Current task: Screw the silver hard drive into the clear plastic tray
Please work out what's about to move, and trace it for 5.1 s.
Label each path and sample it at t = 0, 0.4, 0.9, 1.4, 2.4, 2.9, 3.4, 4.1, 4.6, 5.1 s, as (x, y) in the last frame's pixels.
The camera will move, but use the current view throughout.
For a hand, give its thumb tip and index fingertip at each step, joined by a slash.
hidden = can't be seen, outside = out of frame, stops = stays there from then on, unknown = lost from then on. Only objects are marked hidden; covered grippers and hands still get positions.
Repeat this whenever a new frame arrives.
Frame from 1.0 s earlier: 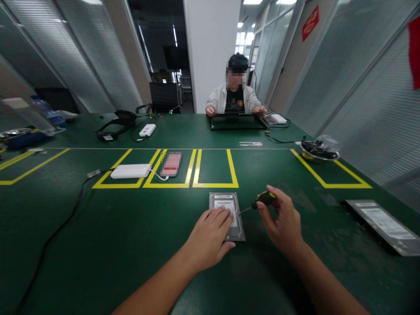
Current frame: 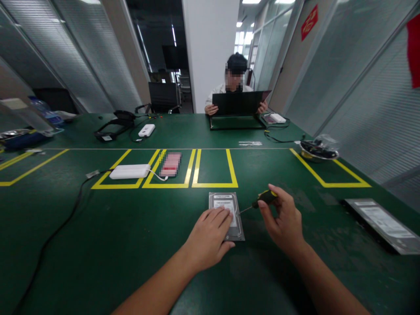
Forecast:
black and yellow screwdriver: (262, 199) (263, 199) (261, 199) (255, 200) (243, 187) (243, 187) (245, 189) (251, 193) (248, 197) (247, 195)
right hand: (261, 203)/(269, 185) (260, 203)/(268, 186) (260, 203)/(268, 186) (255, 204)/(255, 189) (242, 190)/(237, 178) (243, 190)/(237, 177) (244, 192)/(238, 180) (249, 191)/(252, 188) (250, 200)/(242, 195) (255, 196)/(244, 189)

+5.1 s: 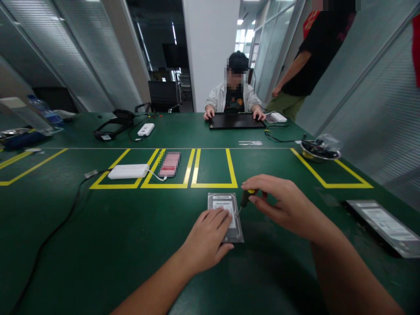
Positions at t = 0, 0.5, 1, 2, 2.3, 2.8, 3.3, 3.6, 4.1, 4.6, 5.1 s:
right hand: (254, 198)/(243, 191) (251, 195)/(245, 192) (251, 193)/(243, 184) stops

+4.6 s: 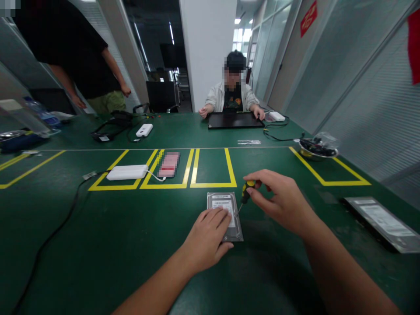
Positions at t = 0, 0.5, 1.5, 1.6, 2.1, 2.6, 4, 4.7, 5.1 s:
right hand: (250, 189)/(244, 182) (248, 191)/(244, 185) (247, 193)/(241, 188) (248, 194)/(239, 188) (252, 193)/(238, 186) (248, 192)/(239, 184) (243, 188)/(241, 178) (241, 190)/(244, 186) (240, 191)/(248, 188)

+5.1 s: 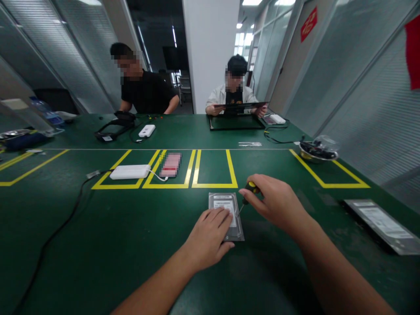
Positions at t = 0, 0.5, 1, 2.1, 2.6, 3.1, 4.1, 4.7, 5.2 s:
black and yellow screwdriver: (248, 194) (249, 199) (267, 196) (260, 209) (260, 211) (262, 215) (251, 210) stops
left hand: (234, 245)/(236, 216) (233, 246)/(236, 217) (234, 246)/(236, 217) (235, 238)/(236, 213) (235, 238)/(236, 213) (235, 239)/(237, 216) (206, 203)/(204, 210) (202, 202)/(199, 210) (203, 205)/(200, 212)
right hand: (243, 190)/(249, 188) (241, 189)/(251, 188) (259, 185)/(270, 184) (258, 215)/(262, 212) (255, 216)/(261, 213) (252, 212)/(260, 213) (258, 209)/(259, 212) (314, 212)/(304, 203) (348, 230)/(332, 219)

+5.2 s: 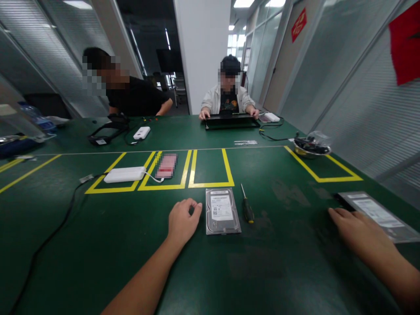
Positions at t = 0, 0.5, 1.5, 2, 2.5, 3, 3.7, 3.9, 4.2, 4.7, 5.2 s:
left hand: (199, 204)/(196, 212) (200, 204)/(197, 211) (200, 204)/(197, 211) (201, 204)/(198, 211) (207, 210)/(205, 215) (216, 225)/(216, 220) (220, 226)/(224, 225) (221, 226)/(225, 226) (222, 226)/(226, 226) (220, 224)/(224, 222) (211, 213)/(212, 216)

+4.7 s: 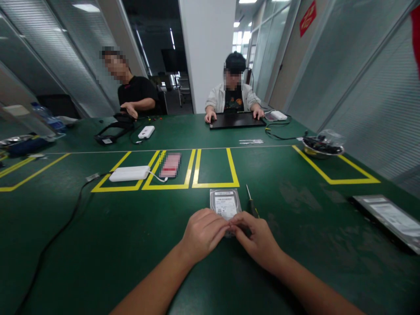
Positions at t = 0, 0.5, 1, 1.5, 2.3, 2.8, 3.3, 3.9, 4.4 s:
black and yellow screwdriver: (252, 207) (252, 207) (252, 207) (252, 207) (251, 210) (252, 211) (256, 209) (263, 212) (258, 214)
left hand: (225, 228)/(230, 226) (216, 216)/(217, 219) (205, 204)/(207, 209) (199, 209)/(200, 214) (204, 218)/(205, 221) (203, 212)/(204, 212) (206, 215)/(205, 218) (207, 215)/(207, 217) (205, 219)/(208, 219)
right hand: (232, 228)/(230, 227) (250, 209)/(248, 208) (249, 212)/(249, 207) (248, 212)/(249, 204) (250, 212)/(249, 203) (250, 213)/(251, 205) (254, 209)/(254, 203) (255, 203)/(256, 196) (252, 207)/(247, 200)

